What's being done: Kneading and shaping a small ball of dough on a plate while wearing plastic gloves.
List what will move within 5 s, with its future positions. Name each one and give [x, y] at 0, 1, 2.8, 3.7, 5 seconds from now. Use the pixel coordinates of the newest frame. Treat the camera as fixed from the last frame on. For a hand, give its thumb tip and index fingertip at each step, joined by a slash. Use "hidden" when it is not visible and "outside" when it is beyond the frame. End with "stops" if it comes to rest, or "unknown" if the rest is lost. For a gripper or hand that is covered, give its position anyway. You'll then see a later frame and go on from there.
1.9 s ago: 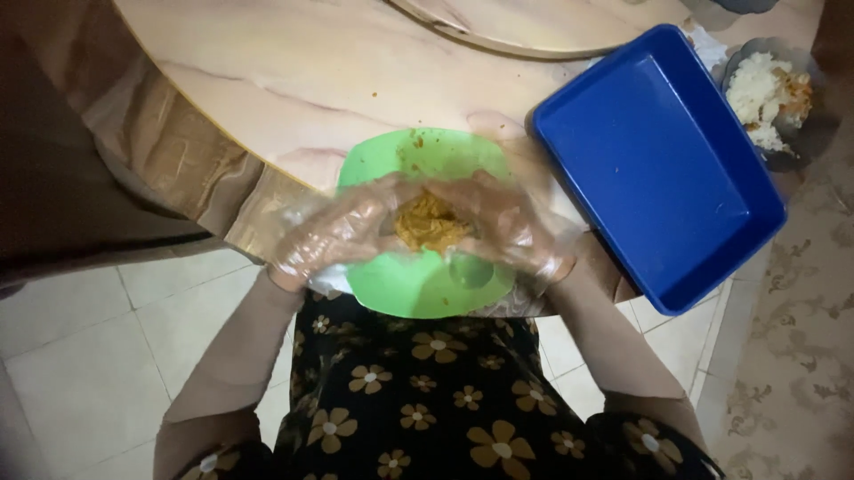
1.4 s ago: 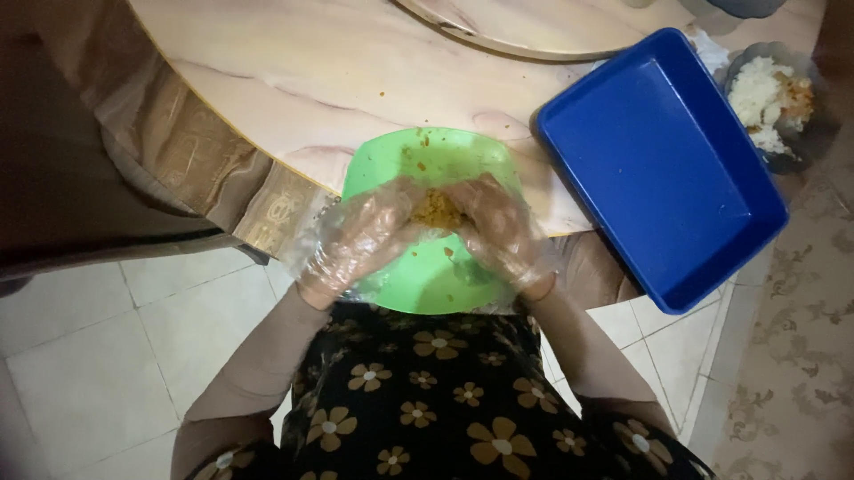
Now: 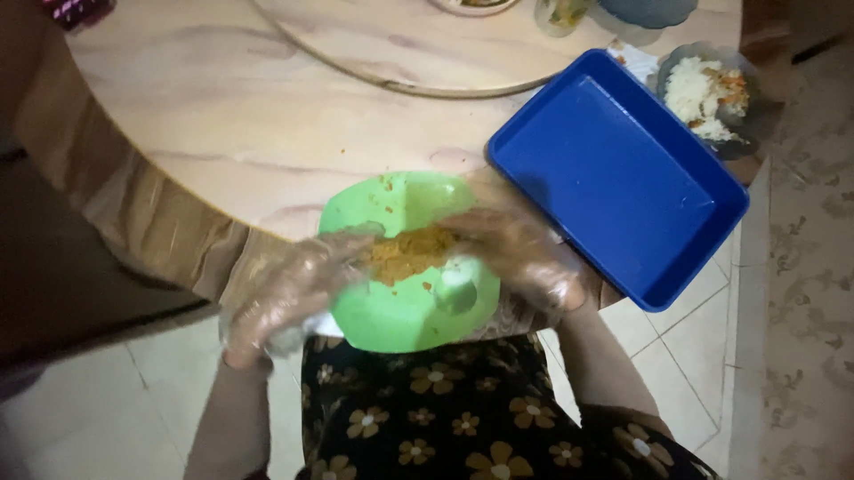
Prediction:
orange-brown dough ball: [410, 253] [404, 244] [406, 242] [401, 245] [385, 252]
left hand: [314, 312]/[351, 245] [400, 257]/[390, 237] [394, 262]/[403, 246] [382, 224]/[395, 212] [385, 294]/[397, 218]
right hand: [466, 241]/[434, 200] [405, 254]/[402, 223] [541, 256]/[480, 297] [433, 260]/[406, 220] [385, 281]/[396, 202]

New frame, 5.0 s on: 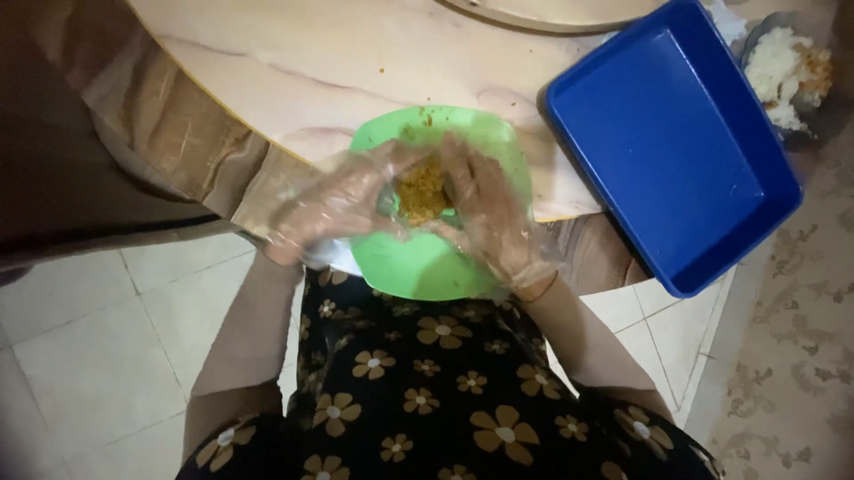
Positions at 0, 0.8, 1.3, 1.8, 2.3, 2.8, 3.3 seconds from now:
orange-brown dough ball: [422, 192] [453, 192] [443, 181] [448, 188] [447, 186] [440, 191] [438, 194]
left hand: [415, 238]/[444, 156] [417, 205]/[440, 199] [444, 206]/[436, 184] [387, 176]/[408, 175] [448, 229]/[471, 176] [416, 241]/[454, 174] [415, 191]/[400, 178]
right hand: [414, 224]/[443, 137] [478, 168]/[464, 153] [438, 206]/[428, 163] [480, 204]/[440, 126] [448, 215]/[431, 145] [445, 201]/[428, 164] [433, 181]/[430, 172]

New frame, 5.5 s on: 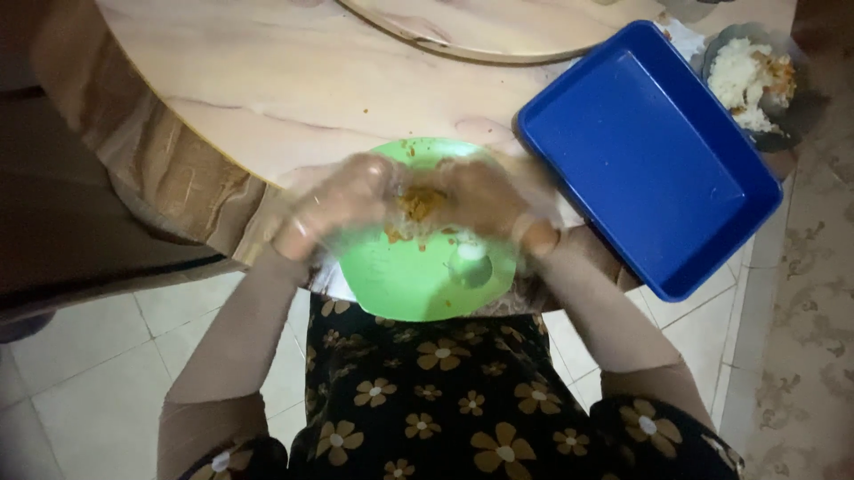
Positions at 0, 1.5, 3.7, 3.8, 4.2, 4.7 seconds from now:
orange-brown dough ball: [420, 208] [426, 216] [410, 218] [409, 216] [433, 192] [445, 227]
left hand: [411, 215]/[411, 198] [301, 322]/[387, 243] [338, 187]/[364, 156] [361, 198]/[368, 160] [349, 186]/[357, 163] [342, 185]/[358, 155]
right hand: [412, 233]/[406, 198] [467, 274]/[446, 239] [396, 227]/[386, 220] [424, 185]/[391, 199] [406, 189]/[412, 187] [421, 258]/[436, 246]

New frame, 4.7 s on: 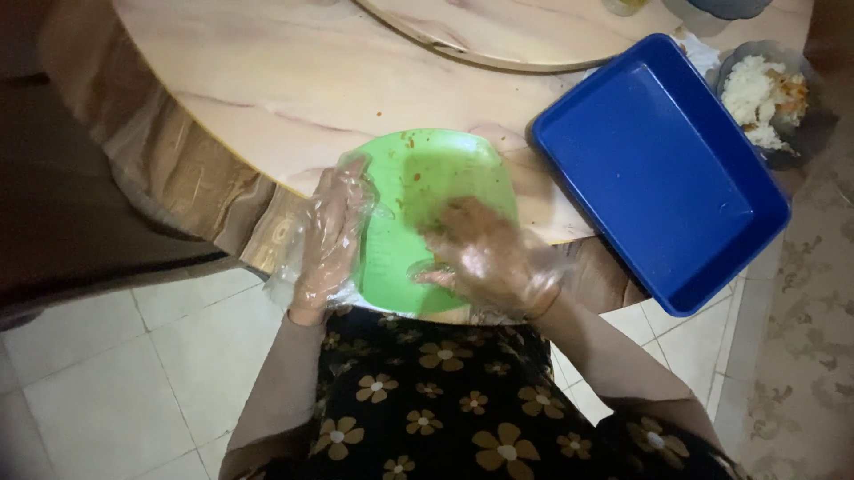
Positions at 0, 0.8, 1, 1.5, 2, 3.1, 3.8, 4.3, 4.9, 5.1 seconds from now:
orange-brown dough ball: [455, 232] [419, 186] [399, 197] [410, 204] [443, 167] [417, 202] [437, 207] [448, 178] [435, 221] [434, 210]
left hand: [355, 187]/[370, 156] [357, 193]/[373, 181] [353, 191]/[369, 192] [359, 182]/[373, 162] [358, 201]/[371, 169] [375, 185]/[378, 148] [371, 183]/[382, 151] [372, 193]/[380, 160] [363, 189]/[376, 168] [362, 196]/[368, 158]
right hand: [430, 263]/[445, 251] [398, 211]/[396, 185] [392, 216]/[377, 195] [393, 214]/[392, 198] [422, 190]/[416, 147] [383, 217]/[403, 214] [398, 258]/[388, 216] [430, 194]/[420, 172] [437, 210]/[425, 171] [498, 260]/[490, 251]

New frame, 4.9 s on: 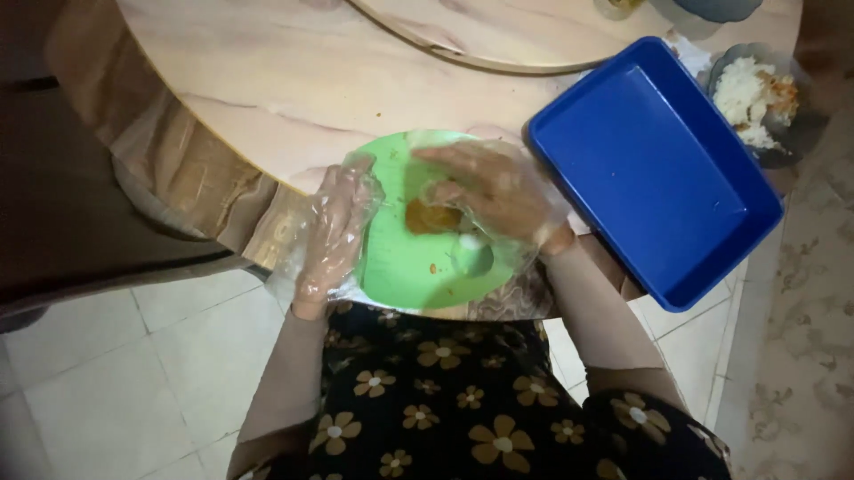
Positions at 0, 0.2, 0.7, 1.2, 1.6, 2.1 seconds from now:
right hand: [435, 203]/[423, 166] [494, 250]/[486, 240] [448, 278]/[421, 269] [444, 198]/[436, 193] [446, 202]/[441, 184] [422, 193]/[425, 211]

